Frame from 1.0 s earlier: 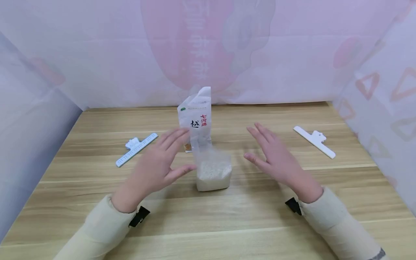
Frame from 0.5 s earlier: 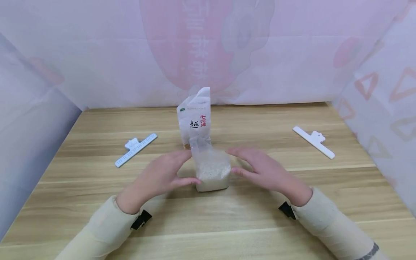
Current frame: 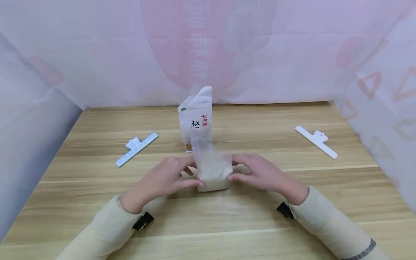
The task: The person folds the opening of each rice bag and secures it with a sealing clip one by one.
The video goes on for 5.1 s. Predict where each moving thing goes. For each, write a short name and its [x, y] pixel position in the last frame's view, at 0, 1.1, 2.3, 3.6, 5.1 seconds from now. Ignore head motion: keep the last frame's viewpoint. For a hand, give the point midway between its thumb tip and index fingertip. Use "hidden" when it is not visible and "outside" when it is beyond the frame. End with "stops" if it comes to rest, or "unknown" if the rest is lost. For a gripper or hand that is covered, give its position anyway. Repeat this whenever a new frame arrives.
clear plastic bag of rice: [213, 170] [227, 168] [250, 169] stops
left hand: [197, 177] [211, 175] [236, 174] [248, 146] [248, 145]
right hand: [219, 171] [234, 171] [257, 171] [261, 154] [257, 152]

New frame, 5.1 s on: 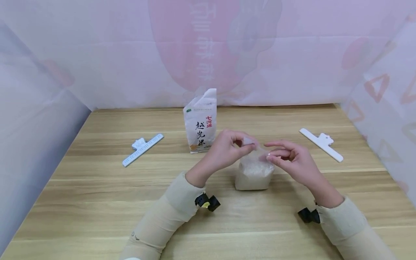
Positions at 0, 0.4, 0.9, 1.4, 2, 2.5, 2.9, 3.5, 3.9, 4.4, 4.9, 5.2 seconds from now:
left hand: [252, 147] [251, 146] [251, 151] [250, 146] [250, 146] [248, 146] [245, 142] [243, 143] [246, 146] stops
right hand: [261, 154] [260, 155] [260, 155] [260, 155] [255, 148] [252, 149] [251, 149] [252, 150] [251, 150] [249, 150] [250, 151] [254, 155]

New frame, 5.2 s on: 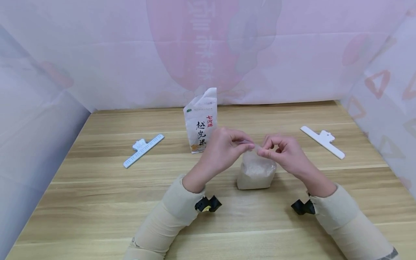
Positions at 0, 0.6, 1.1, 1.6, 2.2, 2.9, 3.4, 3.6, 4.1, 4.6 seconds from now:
right hand: [255, 154] [259, 157] [261, 159] [261, 161] [262, 161] [267, 161] [284, 147] [292, 142] [310, 131] [320, 130]

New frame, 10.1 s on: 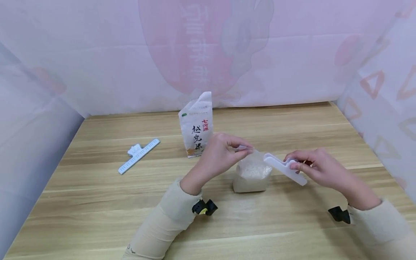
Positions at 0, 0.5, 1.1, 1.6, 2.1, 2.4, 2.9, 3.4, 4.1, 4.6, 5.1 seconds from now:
white sealing clip: [286, 168] [284, 165] [280, 163] [276, 161] [274, 160] [274, 159] [273, 159] [270, 159] [264, 156] [259, 154] [254, 151]
left hand: [247, 150] [247, 151] [246, 150] [246, 150] [244, 151] [240, 150] [241, 150] [238, 151] stops
right hand: [281, 166] [278, 165] [274, 163] [271, 162] [270, 160] [269, 159] [269, 158] [266, 158] [260, 154] [257, 154] [251, 150]

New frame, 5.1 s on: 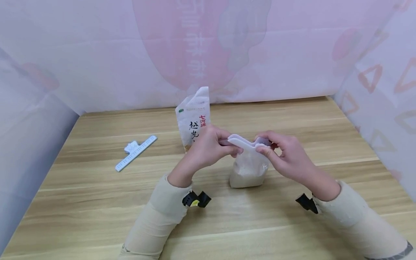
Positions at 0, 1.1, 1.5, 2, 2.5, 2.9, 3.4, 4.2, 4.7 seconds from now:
clear plastic bag of rice: [248, 165] [248, 165] [248, 165] [248, 166] [249, 166] [249, 165] [252, 159] [256, 145] [259, 137]
white sealing clip: [252, 147] [251, 145] [251, 145] [251, 145] [251, 145] [253, 144] [256, 139] [261, 126] [264, 116]
left hand: [236, 149] [234, 153] [232, 161] [229, 170] [234, 172] [234, 172] [237, 167] [241, 151] [243, 140]
right hand: [249, 145] [253, 152] [256, 162] [255, 170] [255, 175] [254, 176] [257, 172] [260, 157] [261, 147]

